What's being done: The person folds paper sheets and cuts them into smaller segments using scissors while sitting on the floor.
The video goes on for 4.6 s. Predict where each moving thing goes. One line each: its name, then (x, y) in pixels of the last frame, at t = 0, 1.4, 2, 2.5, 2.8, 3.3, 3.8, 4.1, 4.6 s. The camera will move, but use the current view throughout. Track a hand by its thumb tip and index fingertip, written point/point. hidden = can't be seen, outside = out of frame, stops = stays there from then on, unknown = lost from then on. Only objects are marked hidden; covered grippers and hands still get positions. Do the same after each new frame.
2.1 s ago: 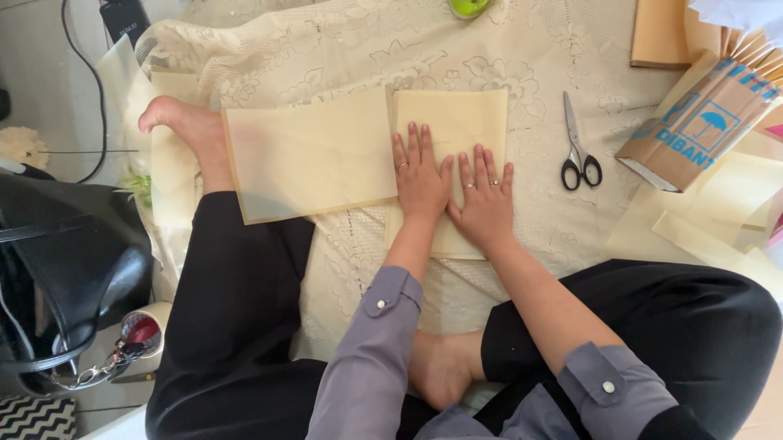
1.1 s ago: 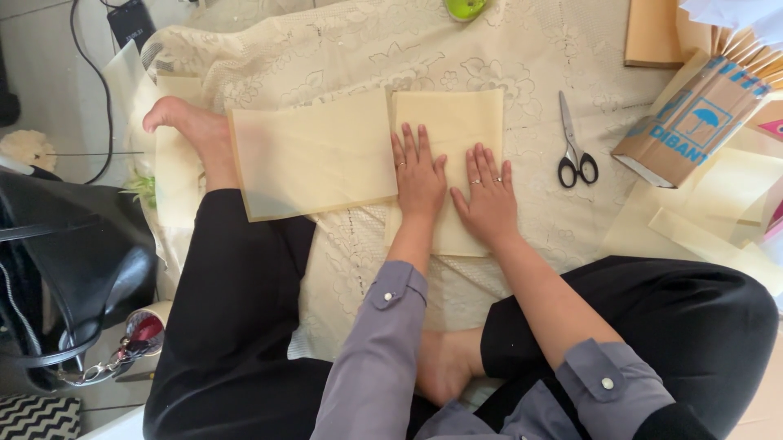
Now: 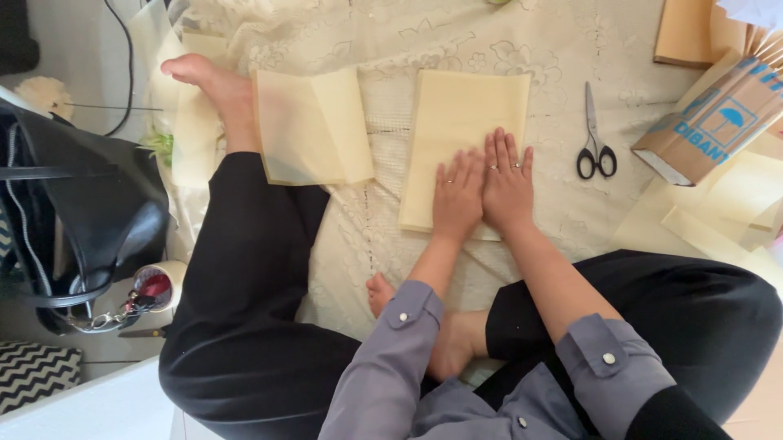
left hand: (479, 182)/(482, 153) (502, 191)/(471, 150) (480, 189)/(469, 153) (499, 193)/(469, 151) (499, 191)/(468, 148) (500, 191)/(469, 149) (500, 191)/(469, 149) (501, 191)/(469, 149) (502, 200)/(496, 178)
right hand: (476, 177)/(487, 137) (509, 102)/(530, 77) (475, 174)/(487, 141) (505, 173)/(510, 137) (499, 191)/(508, 135) (502, 222)/(510, 135) (507, 224)/(498, 176) (508, 242)/(499, 176) (520, 212)/(498, 176)

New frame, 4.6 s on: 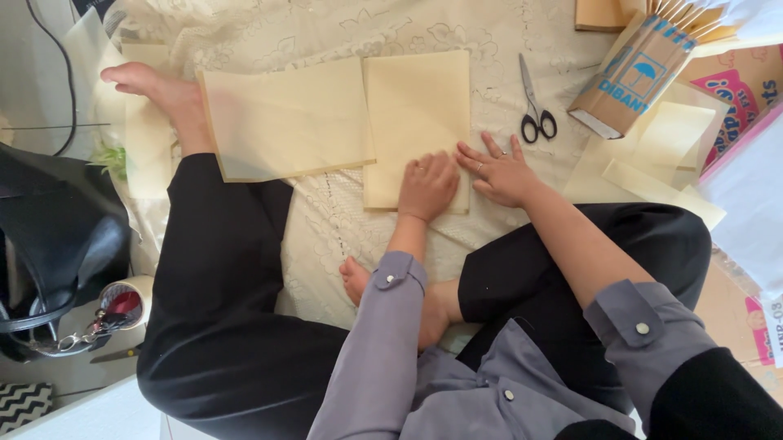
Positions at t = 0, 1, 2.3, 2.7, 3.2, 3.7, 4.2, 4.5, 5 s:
folded cream paper stack: (417, 131) (417, 131) (417, 131) (417, 131) (417, 131) (417, 131) (417, 131) (416, 147) (472, 331)
black-handled scissors: (532, 105) (532, 105) (532, 105) (532, 105) (526, 101) (495, 113) (481, 114) (475, 120) (518, 379)
left hand: (461, 175)/(453, 155) (468, 206)/(454, 163) (470, 210)/(457, 167) (470, 207)/(457, 165) (468, 203)/(455, 160) (466, 205)/(453, 162) (468, 210)/(456, 167) (451, 177)/(441, 153) (439, 250)/(495, 246)
right hand: (479, 184)/(454, 153) (466, 146)/(470, 107) (477, 80)/(473, 85) (490, 71)/(497, 63) (532, 128)/(541, 127) (475, 133)/(485, 136) (474, 135)/(484, 133) (470, 136)/(478, 132) (493, 297)/(520, 291)

